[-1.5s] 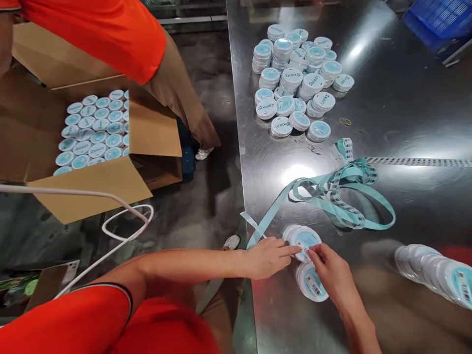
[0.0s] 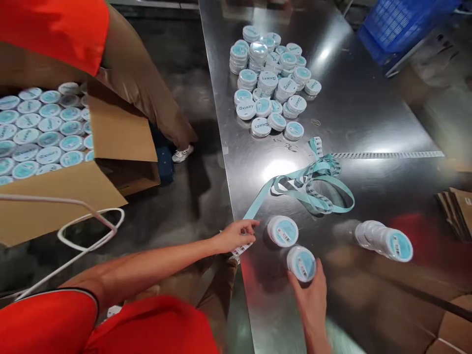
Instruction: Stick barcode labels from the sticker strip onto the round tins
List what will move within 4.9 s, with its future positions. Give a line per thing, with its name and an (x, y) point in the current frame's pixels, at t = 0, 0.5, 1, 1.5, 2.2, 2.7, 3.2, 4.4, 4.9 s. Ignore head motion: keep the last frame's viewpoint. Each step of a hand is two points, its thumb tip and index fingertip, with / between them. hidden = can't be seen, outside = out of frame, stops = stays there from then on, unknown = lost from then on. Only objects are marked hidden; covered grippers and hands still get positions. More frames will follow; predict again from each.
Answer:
teal barcode sticker strip: (306, 187) (309, 189) (337, 194) (332, 195) (348, 196) (321, 159) (299, 126) (311, 148) (306, 154)
stack of round white and teal tins: (301, 264) (289, 231) (453, 265) (426, 252) outside hidden hidden hidden hidden
stack of round white and teal tins: (282, 231) (282, 233) (428, 265) (405, 245) (456, 254) hidden hidden hidden hidden
stack of round white and teal tins: hidden hidden hidden hidden hidden hidden (243, 25) (256, 30) (256, 30)
stack of round white and teal tins: (294, 131) (294, 131) (294, 131) (294, 131) (294, 131) (294, 131) (294, 131) (288, 129) (285, 141)
left hand: (255, 240)/(248, 238) (282, 235)/(271, 231) (454, 272)/(421, 253) (404, 222)/(384, 216) (388, 245)/(361, 235) (275, 162)/(260, 163) (238, 114)/(232, 113) (230, 163)/(232, 167) (231, 173)/(230, 174)
right hand: (291, 268)/(315, 257) (294, 239)/(305, 232) (438, 266)/(420, 253) (458, 269)/(419, 247) (388, 253)/(375, 240) (270, 160)/(267, 167) (265, 116)/(275, 122) (280, 130)/(289, 130) (245, 148)/(246, 139)

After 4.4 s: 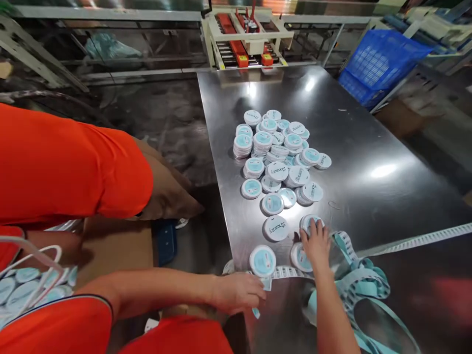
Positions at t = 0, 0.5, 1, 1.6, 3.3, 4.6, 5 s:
teal barcode sticker strip: (354, 285) (350, 292) (352, 291) (356, 290) (348, 292) (362, 307) (356, 316)
stack of round white and teal tins: (263, 262) (259, 261) (263, 263) (268, 265) (266, 276) stops
stack of round white and teal tins: (301, 258) (301, 258) (299, 275) (291, 291) stops
stack of round white and teal tins: (310, 226) (311, 249) (311, 249) (306, 246) (301, 261) (297, 253) (300, 260)
stack of round white and teal tins: (277, 228) (277, 228) (277, 228) (277, 228) (277, 243) stops
left hand: (251, 303)/(255, 311) (255, 325)/(253, 320) unknown
right hand: (302, 229)/(309, 220) (265, 265)/(265, 249) (288, 277)/(297, 266) (302, 250)/(315, 236) (293, 234)/(294, 241) (299, 259)/(303, 244) (284, 323)/(281, 316)

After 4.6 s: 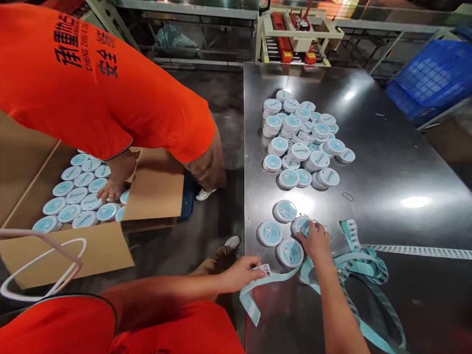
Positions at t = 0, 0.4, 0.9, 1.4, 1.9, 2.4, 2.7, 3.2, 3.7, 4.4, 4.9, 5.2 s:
teal barcode sticker strip: (354, 267) (346, 270) (350, 273) (349, 272) (350, 270) (349, 270) (349, 268) (339, 263) (341, 258) stops
small barcode label: hidden hidden (287, 273) (290, 257) (289, 257) (289, 258) (287, 259) hidden hidden hidden hidden hidden
small barcode label: hidden hidden hidden hidden hidden hidden hidden (269, 262) (282, 252) (274, 239) stops
left hand: (266, 276)/(256, 275) (274, 265)/(264, 266) (275, 283)/(268, 280) (277, 276)/(274, 277) (275, 277)/(273, 278) (276, 277)/(273, 278) (277, 280)/(275, 281) (270, 274)/(267, 264) (259, 247)/(253, 246) (261, 266)/(259, 266) stops
right hand: (302, 232)/(309, 222) (280, 260)/(277, 261) (290, 274)/(288, 279) (293, 258)/(292, 270) (292, 258)/(292, 269) (292, 258)/(293, 270) (295, 262)/(303, 279) (270, 261)/(270, 271) (284, 247)/(284, 256) (279, 236)/(281, 245) (275, 240)/(279, 250) (275, 240)/(279, 250)

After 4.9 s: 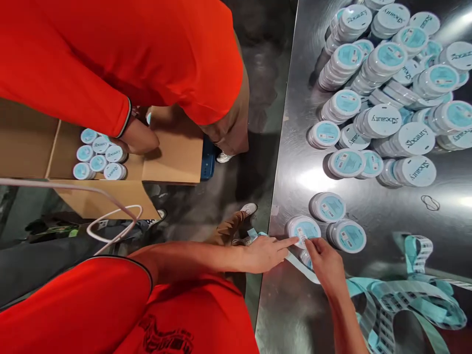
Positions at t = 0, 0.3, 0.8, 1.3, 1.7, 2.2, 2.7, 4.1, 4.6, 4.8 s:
teal barcode sticker strip: (406, 300) (406, 298) (404, 299) (414, 318) (420, 319) (413, 296) (402, 290) hidden (427, 317) (428, 318)
small barcode label: hidden hidden hidden hidden (307, 256) (349, 227) (329, 210) stops
left hand: (280, 255)/(278, 256) (281, 255)/(279, 255) (284, 260)/(282, 264) (300, 251)/(286, 254) (304, 258)/(302, 254) (311, 247)/(301, 243) (315, 235)/(314, 229) unknown
right hand: (307, 240)/(307, 249) (306, 239)/(307, 249) (307, 239)/(315, 249) (299, 257)/(296, 260) (306, 256)/(301, 260) (347, 226)/(344, 232) (332, 211)/(333, 219) (340, 223)/(339, 228) (332, 269)/(325, 261) (334, 278)/(326, 279)

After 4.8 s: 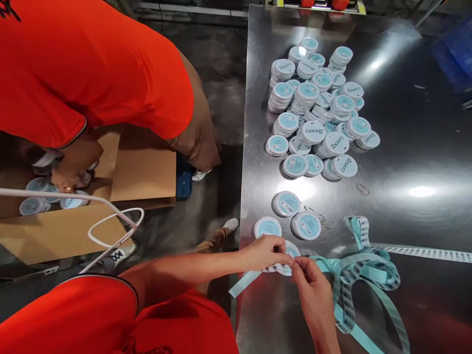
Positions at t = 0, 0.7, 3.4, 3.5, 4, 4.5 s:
teal barcode sticker strip: (358, 273) hidden (326, 280) (332, 298) (347, 304) (363, 311)
stack of round white and teal tins: (267, 229) (267, 229) (267, 229) (260, 239) (261, 242) (263, 246)
stack of round white and teal tins: (288, 258) (288, 258) hidden hidden (282, 266) (287, 257)
stack of round white and teal tins: (305, 225) (305, 225) (274, 223) hidden hidden hidden
stack of round white and teal tins: (285, 204) (285, 204) (268, 223) hidden hidden hidden
right hand: (292, 261)/(290, 266) (317, 233)/(319, 239) (265, 229)/(279, 205) (260, 240)/(270, 215) (278, 267)/(285, 243) (282, 261)/(289, 243)

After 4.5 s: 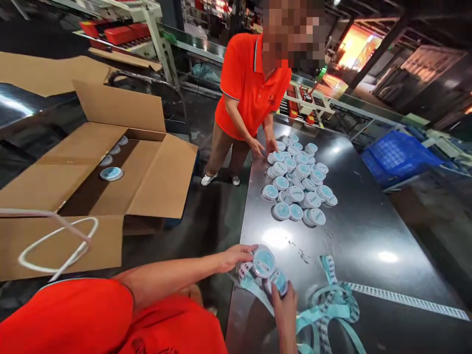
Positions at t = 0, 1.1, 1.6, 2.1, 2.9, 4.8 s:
teal barcode sticker strip: (328, 305) (333, 303) (342, 344) outside outside (327, 322)
stack of round white and teal tins: (263, 262) (269, 259) outside outside outside outside
stack of round white and teal tins: (277, 283) (264, 261) outside outside outside outside
left hand: (255, 265)/(248, 263) (268, 247)/(261, 248) outside outside outside outside
right hand: (272, 287)/(277, 273) (271, 258)/(272, 256) outside outside outside unknown

